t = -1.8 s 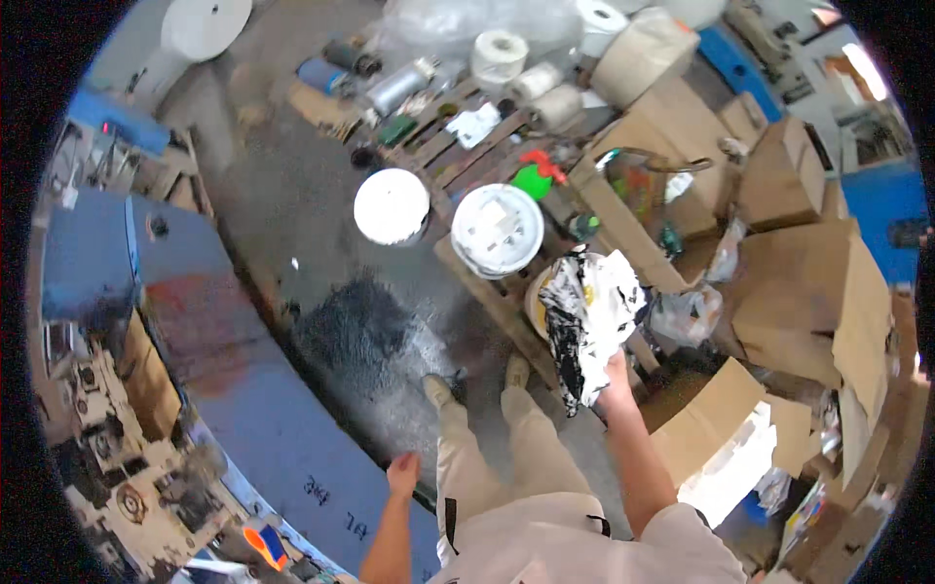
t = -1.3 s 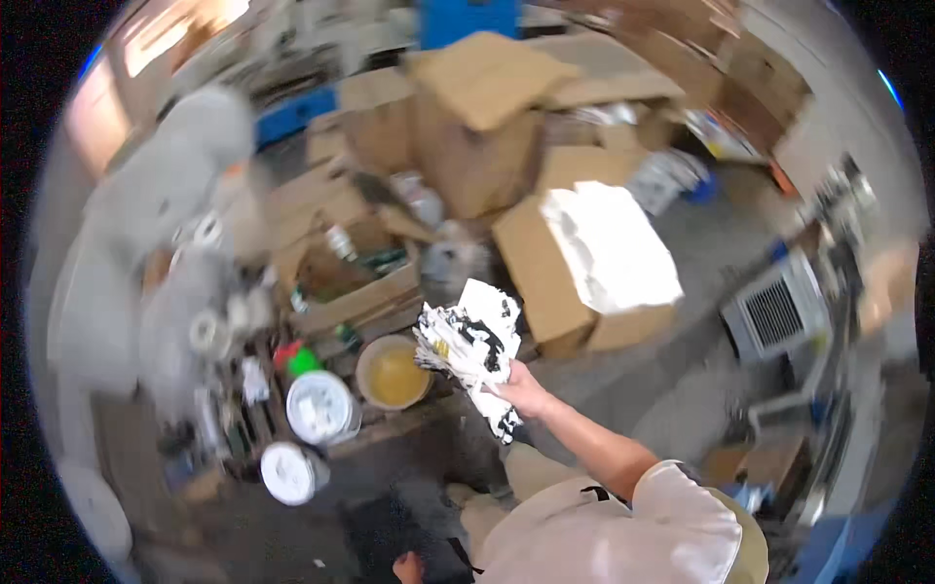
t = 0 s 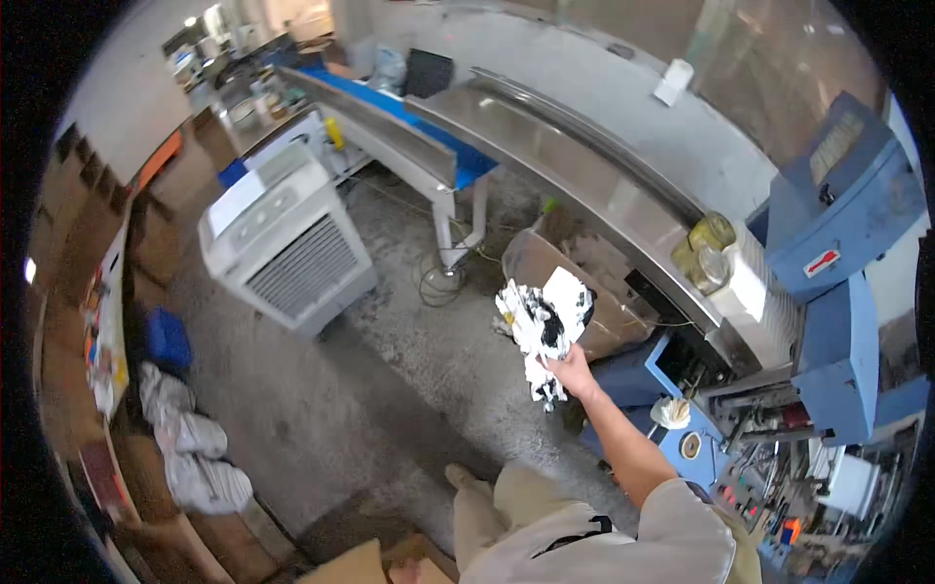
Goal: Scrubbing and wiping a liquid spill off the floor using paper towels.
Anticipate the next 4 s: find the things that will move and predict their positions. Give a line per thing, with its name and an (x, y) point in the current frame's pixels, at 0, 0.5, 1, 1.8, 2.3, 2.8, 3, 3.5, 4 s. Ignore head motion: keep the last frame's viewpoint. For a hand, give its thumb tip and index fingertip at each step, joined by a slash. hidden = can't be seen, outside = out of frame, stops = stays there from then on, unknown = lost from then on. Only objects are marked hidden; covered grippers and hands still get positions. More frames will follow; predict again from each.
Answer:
large crumpled wad of ink-stained paper: (545, 324) (579, 232) hidden hidden hidden hidden hidden hidden hidden
left hand: (210, 538)/(209, 537) (396, 367)/(395, 369) (448, 311)/(447, 318) (562, 386)/(557, 389) (658, 581)/(657, 577) outside outside outside outside
right hand: (542, 358)/(541, 344) (597, 228)/(588, 223) (630, 259)/(630, 261) (589, 583)/outside outside outside outside outside outside

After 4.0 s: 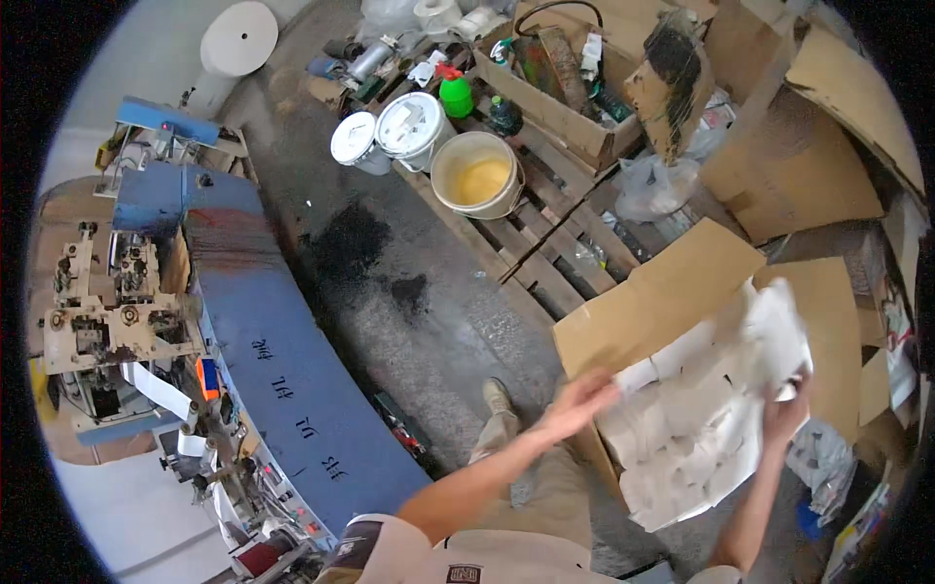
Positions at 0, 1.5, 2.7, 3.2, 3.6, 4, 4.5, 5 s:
stack of white paper napkins with yellow logo: (774, 339) (308, 264) (396, 256) (372, 299) (382, 328) (386, 343) (391, 355) (393, 353)
wad of paper napkins: hidden hidden (496, 181) (437, 194) (404, 280) (385, 278) (371, 291) (418, 296)
left hand: (612, 391)/(609, 371) (307, 254)/(313, 256) (393, 252)/(396, 256) (370, 291)/(375, 296) (382, 323)/(383, 325) (387, 339)/(386, 340) (390, 352)/(391, 354) (392, 351)/(392, 351)
right hand: (771, 381)/(798, 363) (306, 266)/(320, 251) (492, 186)/(498, 180) (437, 183)/(443, 185) (412, 295)/(406, 286) (398, 287)/(387, 282) (378, 297)/(371, 298) (427, 303)/(415, 295)

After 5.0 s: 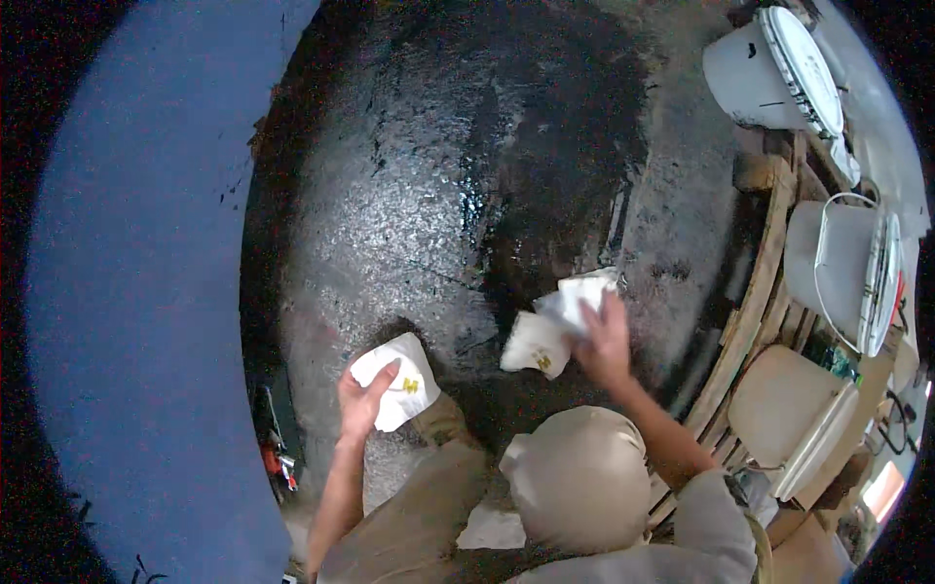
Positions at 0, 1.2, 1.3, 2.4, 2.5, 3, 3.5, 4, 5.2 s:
stack of white paper napkins with yellow logo: (397, 381) (375, 394) (371, 393) (378, 375) (389, 367) (389, 362) (365, 382) (331, 399) hidden
wad of paper napkins: (580, 301) (451, 270) (468, 319) (648, 156) (621, 174) (670, 241) (462, 339) (476, 271) (525, 164)
left hand: (397, 368)/(391, 358) (373, 381)/(370, 372) (368, 381)/(365, 371) (377, 359)/(372, 349) (379, 356)/(373, 346) (375, 356)/(370, 345) (353, 369)/(347, 358) (323, 387)/(323, 377) unknown
right hand: (578, 337)/(588, 302) (459, 316)/(437, 258) (482, 364)/(451, 311) (636, 170)/(654, 147) (611, 201)/(624, 177) (635, 248)/(672, 234) (476, 362)/(460, 348) (499, 304)/(496, 295) (540, 184)/(566, 137)

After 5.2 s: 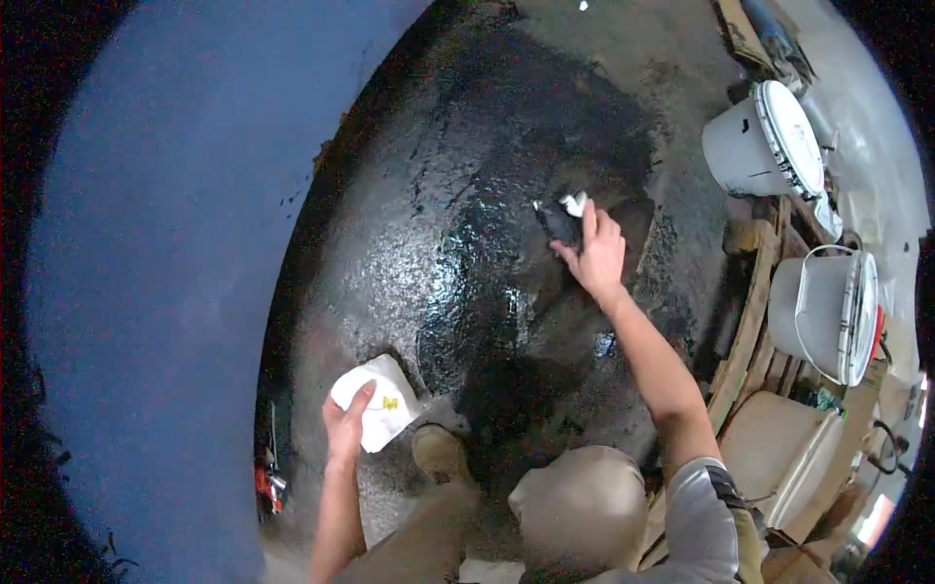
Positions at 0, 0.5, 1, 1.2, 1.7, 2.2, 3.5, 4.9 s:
stack of white paper napkins with yellow logo: hidden (383, 383) (398, 388) (383, 388) (357, 411) (359, 418) (405, 385) (451, 411)
wad of paper napkins: (562, 219) (537, 386) (539, 322) (579, 373) (411, 305) (594, 168) (616, 273) (431, 187)
right hand: (572, 238)/(599, 199) (546, 390)/(537, 378) (554, 349)/(548, 325) (592, 389)/(586, 366) (446, 313)/(438, 303) (602, 186)/(611, 163) (641, 295)/(640, 268) (459, 410)/(455, 370)

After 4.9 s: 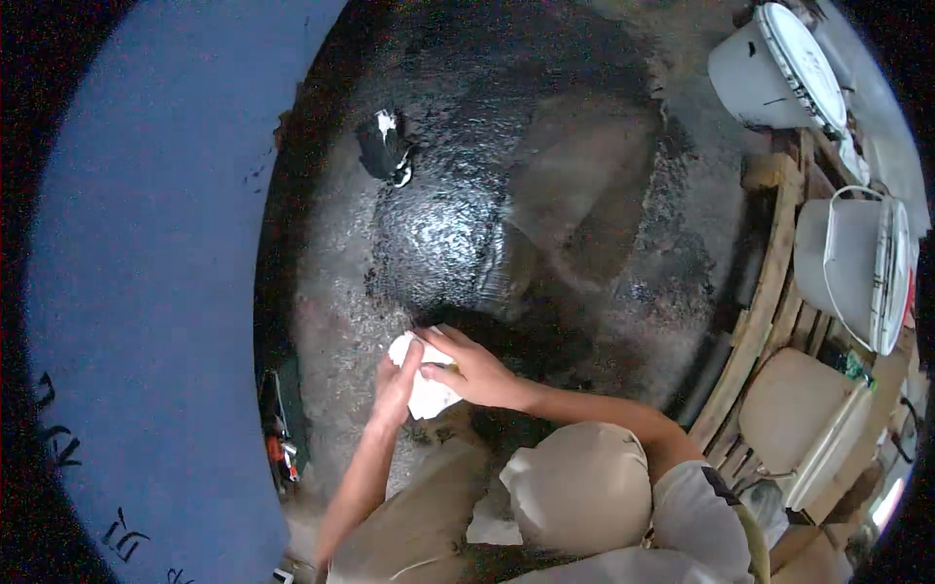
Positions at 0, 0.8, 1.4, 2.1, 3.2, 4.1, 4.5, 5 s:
stack of white paper napkins with yellow logo: (427, 372) (408, 350) (389, 350) (358, 377) (396, 331) (336, 381) (338, 375) (326, 382)
folded pad of paper napkins: hidden (541, 343) (474, 295) (422, 339) (727, 263) (415, 368) (521, 244) (578, 356)
left hand: (419, 340)/(427, 336) (391, 327)/(393, 322) (368, 336)/(371, 330) (337, 364)/(339, 357) (376, 312)/(379, 305) (310, 372)/(317, 363) (314, 363)/(320, 357) (300, 374)/(307, 367)
right hand: (432, 371)/(427, 329) (549, 359)/(532, 345) (490, 311)/(477, 300) (433, 359)/(414, 353) (723, 286)/(731, 262) (420, 386)/(409, 382) (531, 262)/(512, 241) (575, 371)/(562, 365)

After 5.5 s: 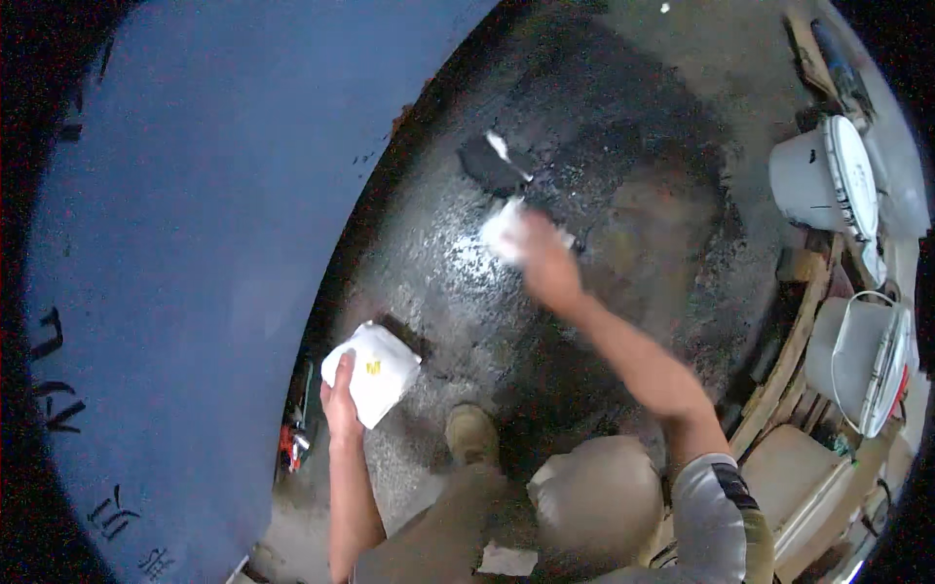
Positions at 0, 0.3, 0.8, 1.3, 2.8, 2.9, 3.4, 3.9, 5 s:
stack of white paper napkins with yellow logo: (373, 371) (394, 346) (457, 263) (589, 181) (801, 274) (801, 276) (750, 235) (715, 216) (665, 170)
folded pad of paper napkins: (520, 234) (594, 212) (744, 231) (742, 261) hidden hidden (765, 303) stops
small bunch of white paper napkins: hidden hidden hidden hidden (848, 287) (856, 301) (849, 444) hidden (810, 237)
left hand: (349, 357)/(353, 353) (378, 327)/(381, 323) (457, 232)/(452, 232) (606, 157)/(591, 154) (821, 264)/(813, 254) (820, 266)/(812, 255) (768, 221)/(762, 216) (733, 204)/(729, 194) (709, 166)/(687, 148)
right hand: (527, 251)/(517, 232) (603, 234)/(593, 209) (755, 258)/(760, 233) (770, 285)/(773, 272) (856, 316)/(852, 304) (863, 332)/(861, 319) (848, 464)/(856, 450) (822, 445)/(826, 442) (805, 260)/(818, 247)

